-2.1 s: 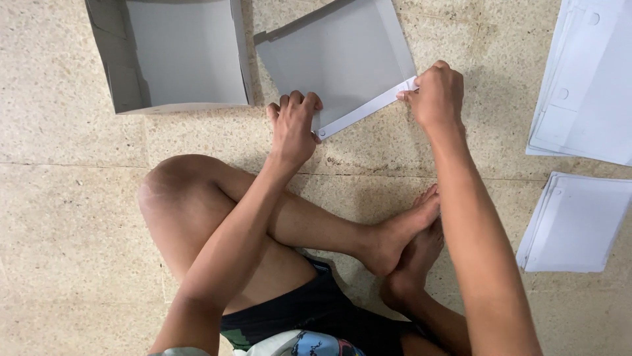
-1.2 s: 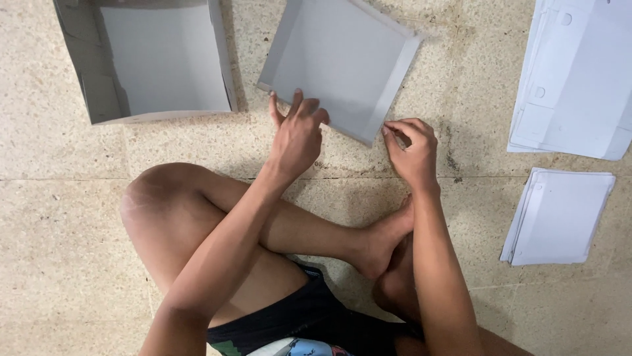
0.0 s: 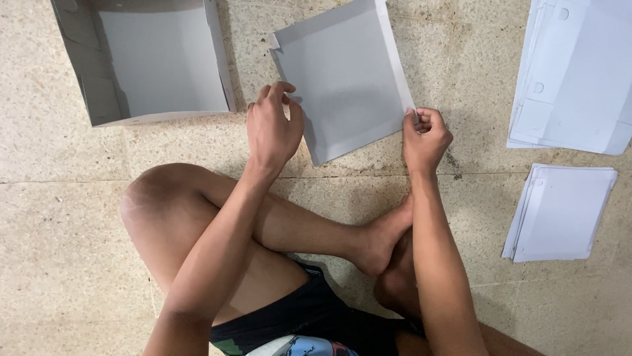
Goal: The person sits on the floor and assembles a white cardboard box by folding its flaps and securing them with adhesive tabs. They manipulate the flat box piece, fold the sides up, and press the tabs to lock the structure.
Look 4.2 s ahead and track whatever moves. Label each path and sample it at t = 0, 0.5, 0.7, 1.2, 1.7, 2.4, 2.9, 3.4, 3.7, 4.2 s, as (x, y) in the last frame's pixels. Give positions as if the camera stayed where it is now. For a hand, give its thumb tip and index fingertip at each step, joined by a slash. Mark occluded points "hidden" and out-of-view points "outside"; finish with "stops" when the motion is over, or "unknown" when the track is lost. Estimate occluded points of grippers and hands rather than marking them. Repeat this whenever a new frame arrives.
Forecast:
white cardboard box lid: (345, 79) (342, 77) (342, 67) (354, 60) (358, 64) (360, 61) (358, 61) (360, 60) (360, 60) (349, 62)
left hand: (292, 106)/(294, 94) (308, 136)/(297, 126) (305, 125)/(294, 114) (297, 114)/(294, 97) (288, 103)/(286, 82) (297, 101)/(285, 85) (290, 97)/(284, 90) (297, 104)/(294, 100) (292, 100)/(290, 96) (296, 105)/(293, 93)
right hand: (409, 112)/(412, 113) (408, 112)/(417, 111) (404, 112)/(407, 110) (400, 116)/(405, 108) (398, 123)/(400, 112) (403, 122)/(407, 107) (401, 120)/(407, 106) (402, 118)/(410, 106) (401, 118)/(408, 106) (382, 126)/(395, 107)

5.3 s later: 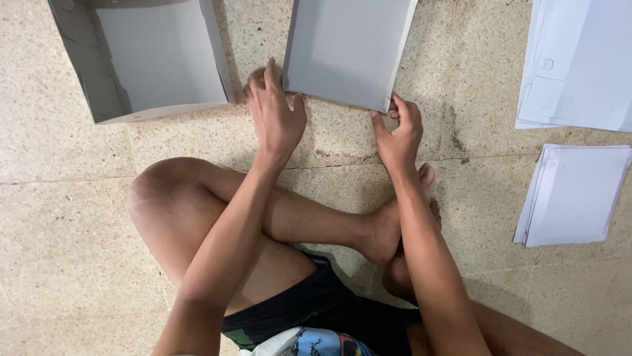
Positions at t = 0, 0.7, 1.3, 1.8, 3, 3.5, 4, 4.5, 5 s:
white cardboard box lid: (350, 44) (329, 70) (311, 62) (317, 68) (313, 48) (341, 54) (350, 74) (349, 72) (348, 83)
left hand: (295, 98)/(280, 68) (300, 133)/(313, 134) (310, 130)/(316, 127) (305, 131)/(321, 132) (297, 124)/(259, 76) (286, 109)/(282, 95) (298, 125)/(291, 113) (295, 122)/(288, 110) (302, 135)/(295, 119)
right hand: (374, 115)/(392, 97) (401, 114)/(426, 83) (394, 104)/(389, 100) (383, 120)/(380, 102) (363, 117)/(373, 99) (377, 117)/(394, 104) (381, 136)/(389, 125) (378, 136)/(388, 123) (395, 120)/(403, 109)

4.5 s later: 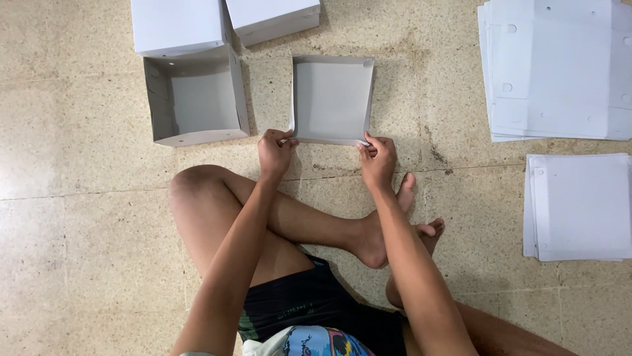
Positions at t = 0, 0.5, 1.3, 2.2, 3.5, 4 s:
white cardboard box lid: (332, 100) (325, 101) (365, 156) (355, 145) stops
left hand: (296, 141)/(291, 133) (295, 141)/(290, 130) (377, 182)/(374, 176) (394, 203)/(387, 189) (381, 191)/(389, 188) (385, 194)/(390, 188)
right hand: (359, 145)/(366, 135) (365, 127)/(372, 120) (376, 156)/(410, 142) (388, 198)/(403, 180) (398, 195)/(397, 189) (396, 195)/(397, 187)

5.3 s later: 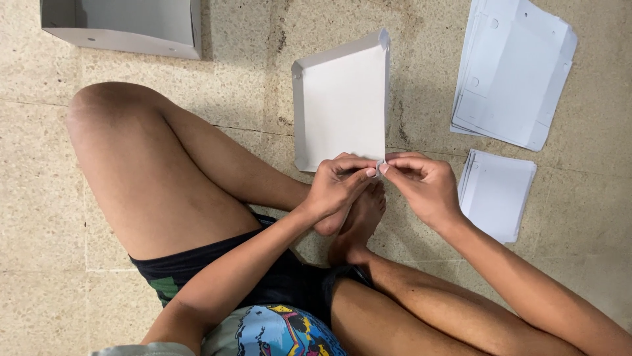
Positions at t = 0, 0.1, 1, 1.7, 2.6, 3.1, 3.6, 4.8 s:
white cardboard box lid: (342, 105) (342, 105) (337, 102) (335, 105) (324, 110) (328, 113) (329, 114) (320, 110)

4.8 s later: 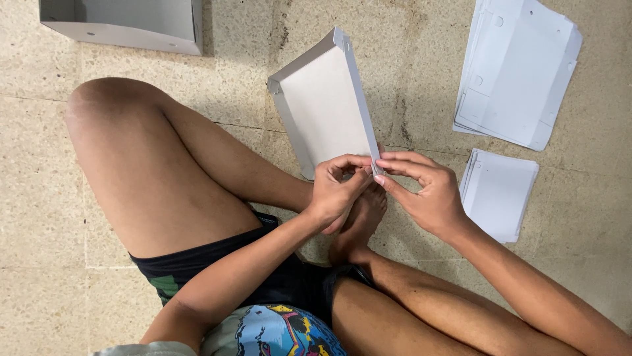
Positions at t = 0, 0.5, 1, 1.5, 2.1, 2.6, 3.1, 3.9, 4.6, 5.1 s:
white cardboard box lid: (323, 109) (323, 109) (329, 110) (331, 108) (337, 112) (439, 109) (418, 93) (408, 99) (407, 96) (355, 114)
left hand: (376, 171)/(379, 162) (377, 172)/(378, 157) (374, 174)/(376, 154) (377, 172)/(377, 167) (385, 179)/(379, 178) (383, 194)/(386, 192) (349, 151)/(350, 152) (341, 147)/(340, 133) (340, 146)/(335, 130) (381, 177)/(391, 153)
right hand: (379, 178)/(379, 161) (381, 175)/(380, 160) (377, 181)/(383, 151) (379, 178)/(383, 152) (391, 174)/(385, 162) (414, 150)/(478, 112) (447, 144)/(473, 120) (433, 151)/(441, 130) (439, 149)/(443, 129) (417, 157)/(417, 132)

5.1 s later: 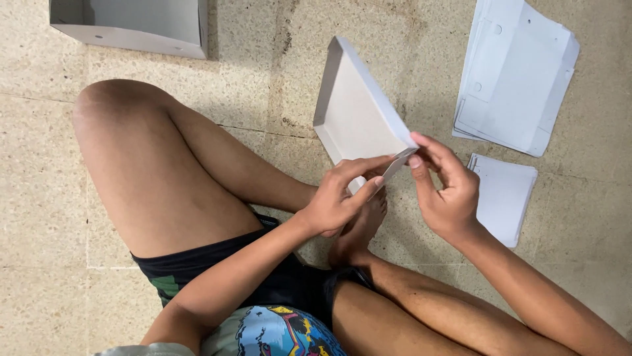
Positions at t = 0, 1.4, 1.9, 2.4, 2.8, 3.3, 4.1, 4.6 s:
white cardboard box lid: (357, 117) (323, 133) (321, 133) (320, 139) (323, 134) (322, 140) (320, 140) (331, 130)
left hand: (382, 179)/(392, 155) (375, 178)/(376, 170) (374, 179)/(372, 169) (373, 184)/(371, 173) (369, 178)/(372, 168) (369, 183)/(370, 172) (366, 182)/(367, 175) (372, 182)/(372, 180)
right hand: (418, 159)/(418, 135) (386, 180)/(399, 145) (385, 175)/(389, 167) (393, 172)/(392, 168) (388, 175)/(390, 170) (386, 179)/(388, 173) (383, 187)/(387, 180) (383, 189)/(381, 188)

